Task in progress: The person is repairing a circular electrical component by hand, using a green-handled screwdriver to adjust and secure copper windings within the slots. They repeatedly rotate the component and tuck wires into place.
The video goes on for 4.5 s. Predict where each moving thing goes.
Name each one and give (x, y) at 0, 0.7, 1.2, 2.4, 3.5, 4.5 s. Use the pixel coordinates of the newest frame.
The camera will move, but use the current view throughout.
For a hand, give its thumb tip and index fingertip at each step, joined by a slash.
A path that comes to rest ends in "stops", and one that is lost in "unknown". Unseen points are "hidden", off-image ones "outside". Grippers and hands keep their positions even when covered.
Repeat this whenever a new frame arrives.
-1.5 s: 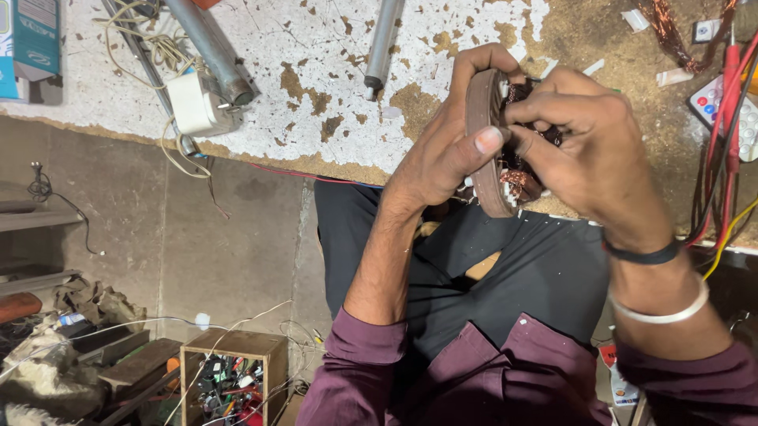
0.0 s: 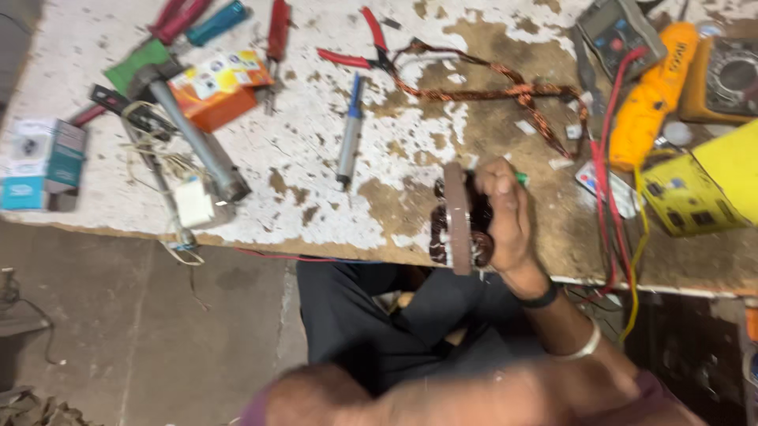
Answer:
left hand: (582, 282)/(575, 197) outside/(685, 402) (436, 222)/(427, 210) (507, 278)/(445, 200) (491, 279)/(452, 203) (464, 258)/(456, 213)
right hand: (510, 177)/(484, 191) (506, 189)/(484, 192) (503, 181)/(480, 196) (512, 229)/(467, 189) (483, 261)/(481, 195) (448, 268)/(467, 206)

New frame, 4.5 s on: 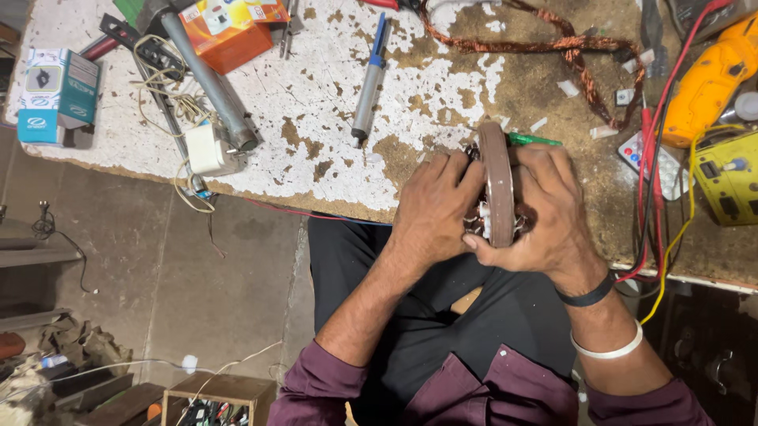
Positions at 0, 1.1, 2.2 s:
circular motor stator with copper windings: (496, 186) (517, 175) (514, 178)
left hand: (482, 224)/(479, 173) (484, 215)/(492, 158) (490, 222)/(494, 152)
right hand: (464, 234)/(494, 166) (474, 228)/(503, 180) (484, 230)/(491, 187)

